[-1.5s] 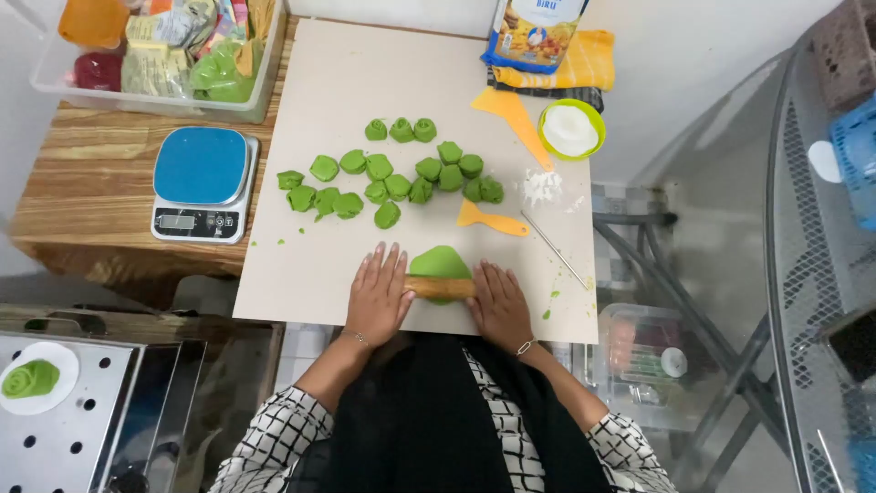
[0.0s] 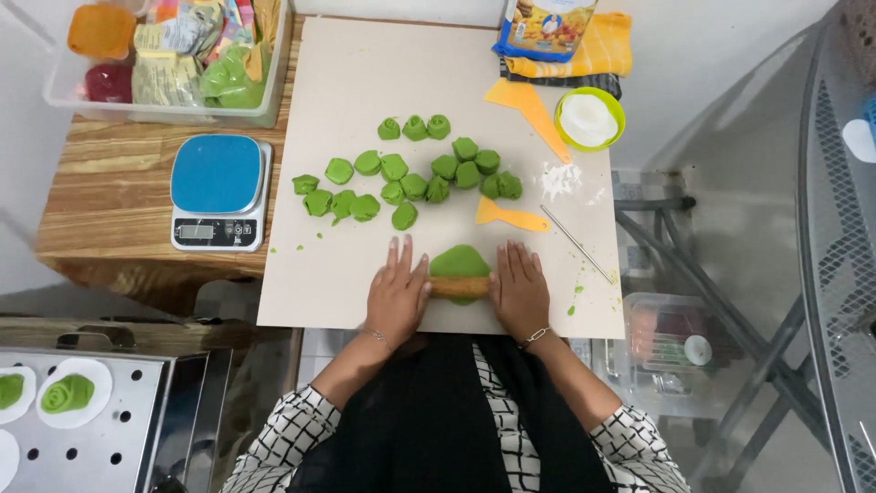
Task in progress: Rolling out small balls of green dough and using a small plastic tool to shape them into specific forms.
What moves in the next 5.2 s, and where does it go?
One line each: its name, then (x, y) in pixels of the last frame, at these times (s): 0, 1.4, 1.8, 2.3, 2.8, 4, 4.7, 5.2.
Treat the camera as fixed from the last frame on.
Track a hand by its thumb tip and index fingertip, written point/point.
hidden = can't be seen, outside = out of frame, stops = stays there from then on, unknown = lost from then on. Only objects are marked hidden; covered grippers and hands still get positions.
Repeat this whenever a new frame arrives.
wooden rolling pin: (460, 286) (459, 271) (460, 259) (461, 283) (460, 269) (453, 276) (452, 273) (460, 276)
small green dough piece: (364, 208) (364, 208) (364, 208) (364, 208) (364, 208) (369, 217) (530, 268) (548, 275)
left hand: (431, 283)/(425, 257) (438, 249)/(427, 213) (440, 226)/(427, 196) (442, 284)/(429, 244) (439, 255)/(431, 225) (373, 228)/(370, 206) (487, 284)/(488, 252) (412, 286)/(407, 259)
right hand: (492, 274)/(499, 249) (487, 255)/(501, 225) (489, 232)/(505, 201) (484, 289)/(496, 255) (485, 255)/(495, 225) (410, 263)/(406, 245) (533, 262)/(536, 244) (554, 267)/(556, 260)

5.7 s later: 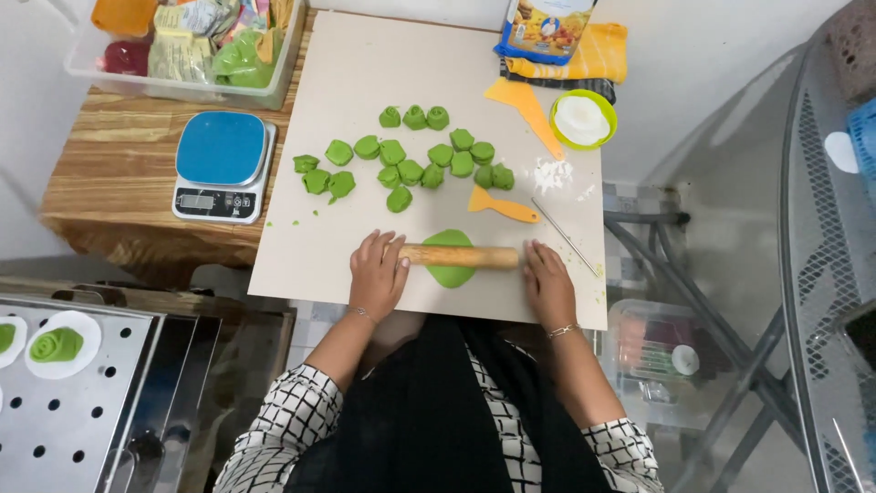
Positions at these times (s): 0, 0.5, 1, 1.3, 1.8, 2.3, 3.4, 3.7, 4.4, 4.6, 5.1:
right hand: (527, 270)/(528, 245) (528, 270)/(524, 255) (544, 275)/(529, 266) (545, 286)/(535, 253) (529, 274)/(526, 251) (543, 268)/(548, 229) (536, 270)/(532, 244) (536, 268)/(529, 253) (559, 269)/(558, 243) (532, 270)/(534, 246) (518, 283)/(529, 255)

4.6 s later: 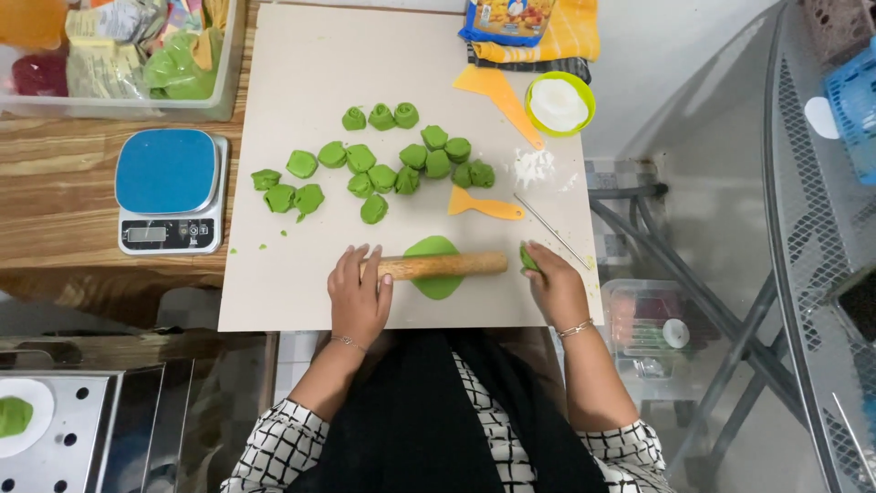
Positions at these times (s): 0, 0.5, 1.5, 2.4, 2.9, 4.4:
wooden rolling pin: (434, 266) (433, 266) (515, 279) (512, 261) (513, 282) (516, 282)
left hand: (386, 277)/(381, 250) (392, 282)/(381, 263) (499, 267)/(479, 252) (493, 233)/(480, 204) (493, 296)/(482, 271) (496, 299)/(495, 258)
right hand: (523, 273)/(524, 248) (510, 288)/(520, 258) (556, 273)/(557, 253) (548, 243)/(554, 216) (552, 279)/(556, 271) (557, 264)/(565, 236)

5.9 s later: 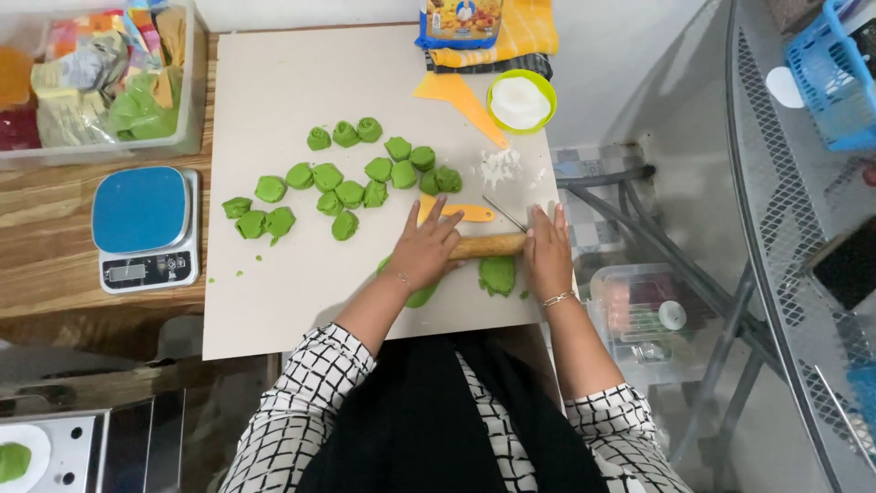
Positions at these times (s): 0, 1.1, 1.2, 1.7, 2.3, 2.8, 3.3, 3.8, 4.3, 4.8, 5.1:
wooden rolling pin: (482, 246) (407, 272) (423, 268) (402, 266) (324, 282) (319, 279) (395, 297) (403, 268) (401, 290) (393, 257) (395, 280)
left hand: (464, 265)/(452, 242) (384, 306)/(374, 279) (398, 305)/(388, 276) (377, 299)/(367, 272) (302, 318)/(291, 294) (298, 313)/(285, 291) (372, 312)/(371, 288) (368, 238)/(347, 214) (383, 297)/(357, 258) (363, 221)/(346, 193) (377, 275)/(355, 237)
right hand: (531, 233)/(533, 211) (461, 259)/(443, 243) (445, 259)/(430, 241) (444, 265)/(442, 251) (486, 255)/(482, 242) (491, 252)/(490, 244) (428, 277)/(426, 245) (438, 226)/(443, 194) (430, 288)/(433, 251) (415, 214)/(427, 181) (419, 270)/(423, 233)

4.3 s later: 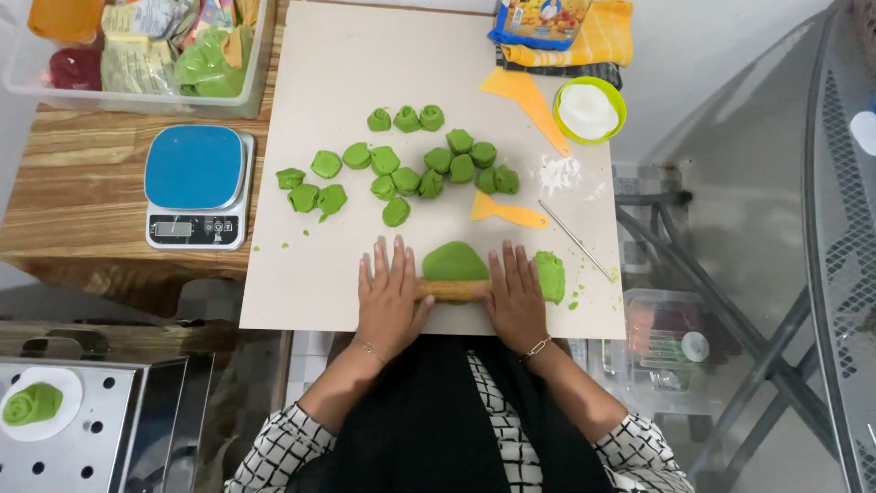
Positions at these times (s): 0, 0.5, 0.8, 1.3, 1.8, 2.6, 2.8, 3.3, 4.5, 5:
wooden rolling pin: (452, 289) (445, 254) (447, 277) (442, 247) (447, 271) (446, 267) (443, 244) (447, 290) (448, 262) (451, 287)
left hand: (434, 294)/(411, 251) (424, 213)/(408, 182) (432, 271)/(412, 228) (423, 201)/(399, 169) (424, 255)/(405, 220) (423, 255)/(406, 220) (423, 207)/(401, 179) (424, 309)/(408, 265) (423, 252)/(401, 218) (426, 317)/(416, 270)
right hand: (481, 290)/(489, 253) (472, 213)/(490, 181) (470, 271)/(479, 233) (470, 206)/(488, 171) (476, 256)/(483, 221) (473, 252)/(486, 217) (471, 207)/(489, 170) (483, 308)/(490, 269) (482, 252)/(495, 214) (486, 324)/(495, 274)

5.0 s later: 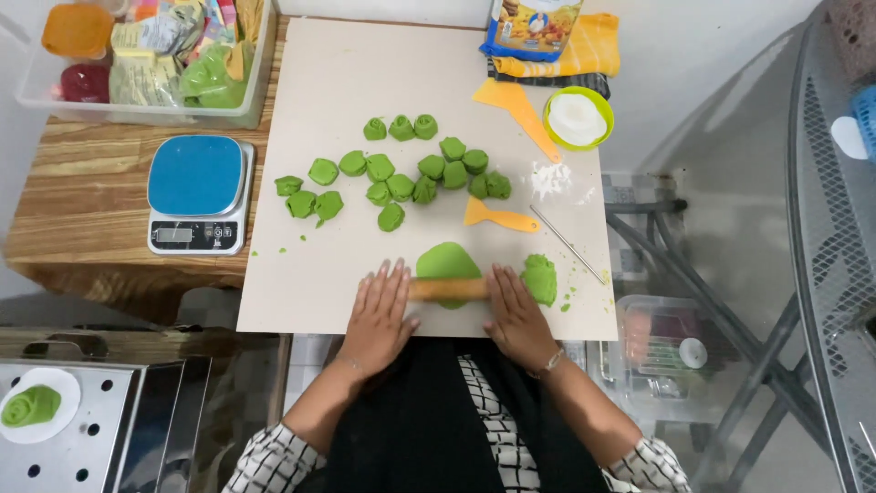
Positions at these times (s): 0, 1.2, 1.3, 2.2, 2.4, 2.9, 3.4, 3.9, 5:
wooden rolling pin: (445, 289) (439, 273) (437, 287) (435, 293) (442, 270) (436, 290) (440, 266) (448, 277) (378, 265)
left hand: (420, 318)/(410, 272) (420, 291)/(403, 250) (416, 326)/(404, 280) (415, 342)/(403, 295) (419, 291)/(401, 251) (419, 337)/(404, 293) (418, 286)/(399, 246) (417, 288)/(407, 268) (341, 301)/(343, 277)
right hand: (479, 325)/(488, 276) (475, 278)/(488, 241) (478, 309)/(490, 269) (481, 336)/(491, 292) (478, 279)/(489, 241) (479, 322)/(496, 278) (474, 263)/(489, 227) (478, 296)/(492, 255) (557, 303)/(563, 281)

